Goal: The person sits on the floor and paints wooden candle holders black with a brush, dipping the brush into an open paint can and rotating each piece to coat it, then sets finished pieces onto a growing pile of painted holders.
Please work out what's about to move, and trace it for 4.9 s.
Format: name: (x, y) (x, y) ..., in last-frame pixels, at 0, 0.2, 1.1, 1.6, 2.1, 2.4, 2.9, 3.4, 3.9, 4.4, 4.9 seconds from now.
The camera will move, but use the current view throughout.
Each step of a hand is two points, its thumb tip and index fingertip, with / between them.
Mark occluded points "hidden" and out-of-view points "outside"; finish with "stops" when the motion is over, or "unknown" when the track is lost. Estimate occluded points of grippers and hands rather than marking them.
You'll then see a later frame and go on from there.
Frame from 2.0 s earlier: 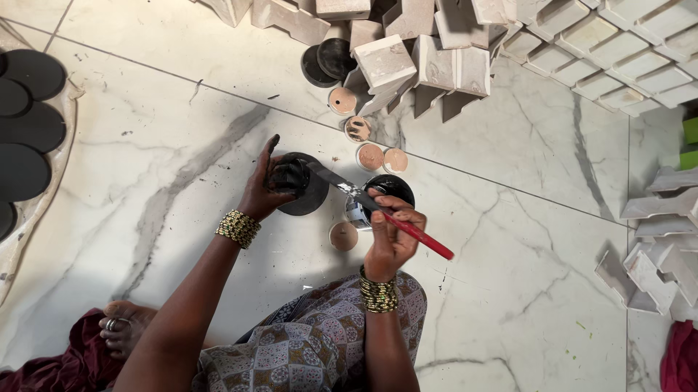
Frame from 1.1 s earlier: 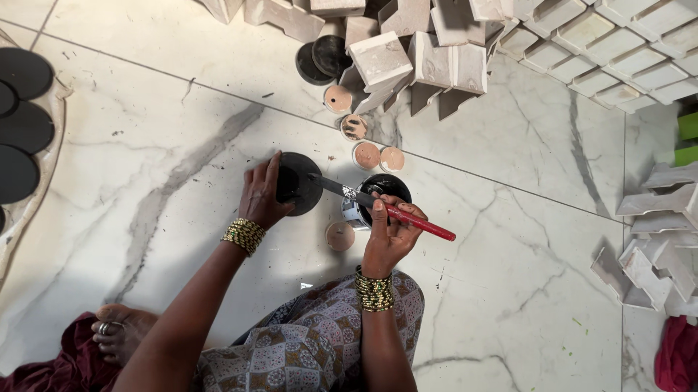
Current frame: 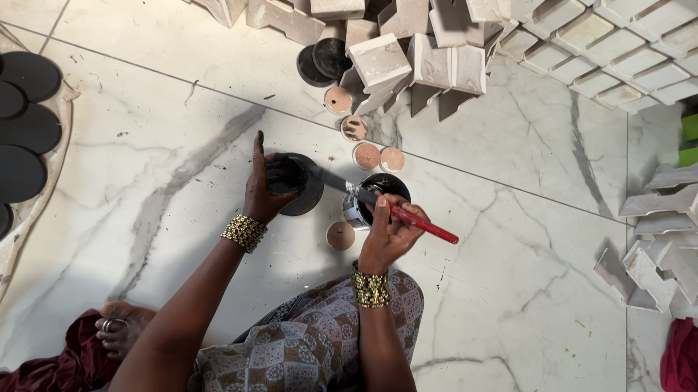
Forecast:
red-handled paintbrush: (383, 204) (377, 207) (443, 240) (417, 232) (411, 219) (395, 222) (389, 227) (394, 227) (386, 227) (410, 200) (396, 196)
left hand: (301, 194)/(258, 132) (302, 191)/(255, 131) (291, 184)/(265, 135) (296, 193)/(262, 131) (306, 200)/(267, 129) (307, 198)/(266, 130) (306, 197)/(264, 130) (300, 187)/(247, 127) (305, 189)/(253, 128) (289, 172)/(257, 132) (260, 157)/(268, 135)
right hand: (383, 202)/(404, 205) (372, 201)/(395, 200) (438, 233)/(460, 241) (411, 229)/(428, 234) (424, 223)/(443, 226) (397, 219)/(422, 223) (384, 223)/(409, 226) (391, 224)/(415, 228) (377, 223)/(401, 224) (406, 198)/(433, 201) (397, 198)/(423, 199)

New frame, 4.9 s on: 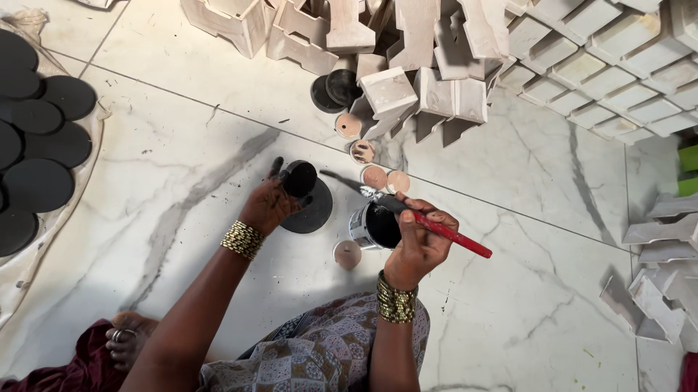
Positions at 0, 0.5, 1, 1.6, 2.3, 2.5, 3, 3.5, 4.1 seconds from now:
red-handled paintbrush: (405, 212) (393, 211) (391, 208) (398, 204) (396, 200) (388, 200) (389, 207) (396, 204) (445, 257)
black wooden candle holder: (298, 180) (302, 177) (292, 167) (289, 198) (283, 184) (284, 183) (288, 184) (293, 195) (290, 181)
left hand: (277, 175)/(285, 155) (287, 172)/(299, 169) (278, 163)/(292, 162) (299, 218)/(273, 164) (288, 201)/(272, 143) (286, 189)/(264, 146) (296, 198)/(263, 150) (283, 217)/(300, 158) (293, 198)/(265, 135)
right hand: (406, 214)/(430, 215) (390, 209)/(411, 208) (395, 206)/(416, 206) (403, 204)/(425, 205) (402, 201)/(423, 203) (392, 200)/(413, 201) (391, 206)/(412, 206) (400, 203)/(420, 203) (445, 255)/(472, 263)

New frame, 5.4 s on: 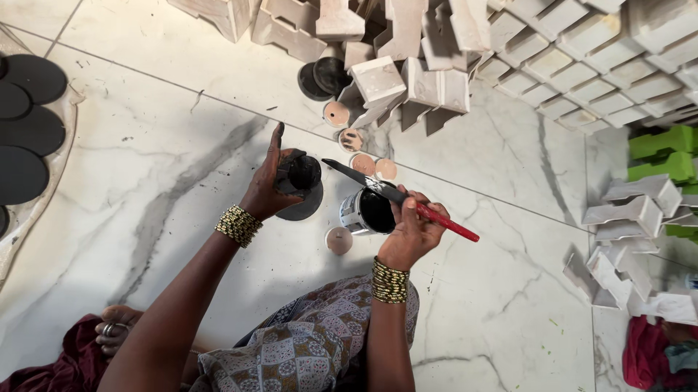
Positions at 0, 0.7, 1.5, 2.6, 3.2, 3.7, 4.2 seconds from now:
red-handled paintbrush: (401, 199) (391, 213) (407, 216) (399, 216) (392, 207) (388, 210) (387, 204)
black wooden candle holder: (299, 173) (292, 165) (300, 177) (299, 165) (277, 181) (280, 184) (294, 181)
left hand: (304, 199)/(276, 125) (300, 185)/(252, 124) (306, 203)/(282, 130) (286, 164)/(291, 142) (291, 194)/(253, 141) (271, 202)/(289, 144) (299, 196)/(271, 137)
right hand: (410, 202)/(427, 205) (392, 211)/(416, 212) (404, 210)/(429, 212) (395, 211)/(418, 210) (393, 206)/(414, 209) (392, 206)/(411, 210) (386, 203)/(405, 206)

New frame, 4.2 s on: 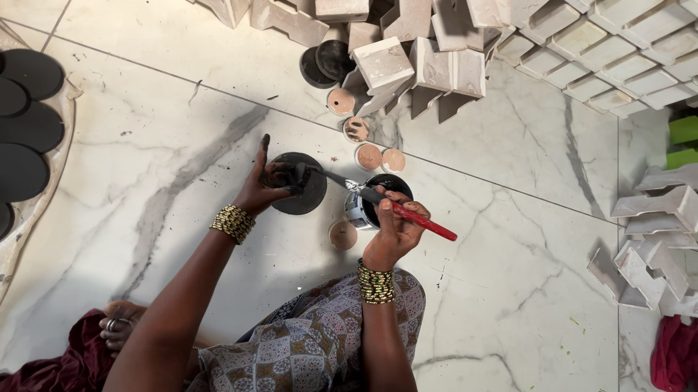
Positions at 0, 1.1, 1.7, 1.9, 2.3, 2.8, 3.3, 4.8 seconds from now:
red-handled paintbrush: (386, 203) (410, 211) (396, 207) (391, 218) (382, 224) (381, 217) (390, 203) (381, 203)
black wooden candle holder: (290, 176) (295, 185) (300, 182) (297, 176) (297, 174) (300, 180) (304, 177) (289, 166)
left hand: (296, 192)/(265, 130) (292, 195)/(284, 131) (309, 206)/(292, 135) (307, 202)/(283, 131) (303, 198)/(285, 133) (306, 196)/(295, 138) (312, 204)/(286, 135) (288, 163)/(288, 158)
right hand: (386, 202)/(406, 204) (414, 214)/(435, 218) (396, 206)/(417, 209) (383, 217)/(404, 217) (369, 218)/(389, 219) (370, 214)/(391, 217) (387, 204)/(410, 208) (389, 202)/(405, 203)

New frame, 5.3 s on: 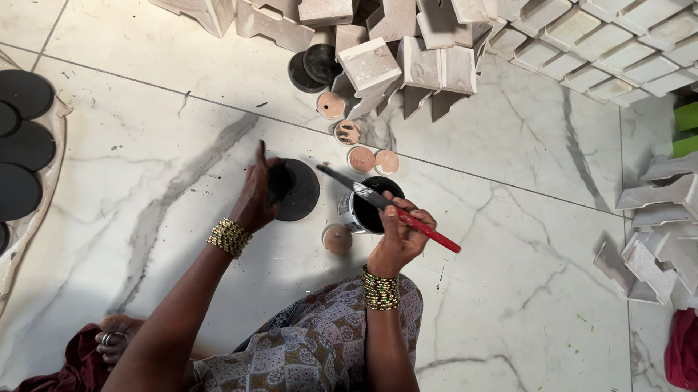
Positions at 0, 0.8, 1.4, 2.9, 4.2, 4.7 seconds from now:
red-handled paintbrush: (388, 206) (347, 214) (335, 199) (434, 189) (367, 233) (382, 229)
pale wooden candle holder with black smears: (347, 133) (347, 133) (347, 133) (352, 125) (275, 171) (269, 166)
left hand: (278, 201)/(258, 143) (248, 173)/(225, 138) (252, 175)/(235, 140) (358, 132)/(344, 84) (254, 162)/(277, 161) (251, 162)/(271, 160)
right hand: (390, 208)/(414, 211) (338, 214)/(354, 211) (327, 201)/(345, 197) (437, 192)/(455, 200) (363, 232)/(389, 233) (369, 223)/(394, 225)

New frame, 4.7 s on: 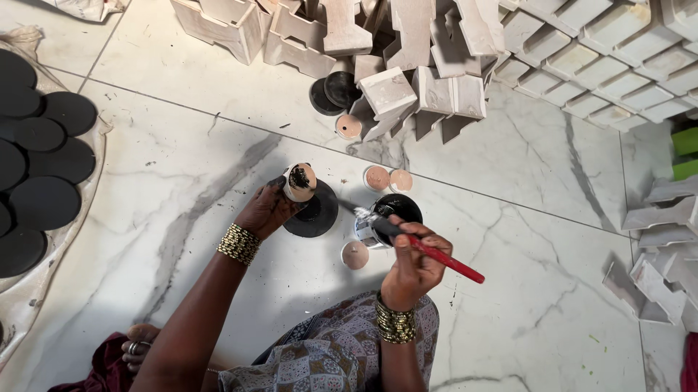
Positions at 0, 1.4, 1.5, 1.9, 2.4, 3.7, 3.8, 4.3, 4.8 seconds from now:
red-handled paintbrush: (410, 240) (399, 236) (429, 244) (447, 252) (443, 254) (434, 251) (428, 247) (429, 260) (442, 261)
pale wooden candle holder with black smears: (299, 182) (310, 182) (307, 176) (316, 187) (311, 187) (325, 199) (328, 198) (326, 198) (323, 192)
left hand: (282, 178)/(300, 176) (294, 182)/(304, 168) (291, 177)/(301, 166) (299, 186)/(308, 170) (294, 181)/(309, 171) (312, 192)/(327, 188) (313, 189)/(329, 189) (311, 187)/(328, 189) (302, 184)/(323, 186)
right hand: (399, 234)/(422, 236) (400, 234)/(424, 235) (429, 244)/(453, 246) (447, 248)/(469, 255) (438, 250)/(460, 256) (444, 256)/(469, 259) (439, 254)/(462, 256) (435, 262)/(461, 260) (450, 264)/(478, 267)

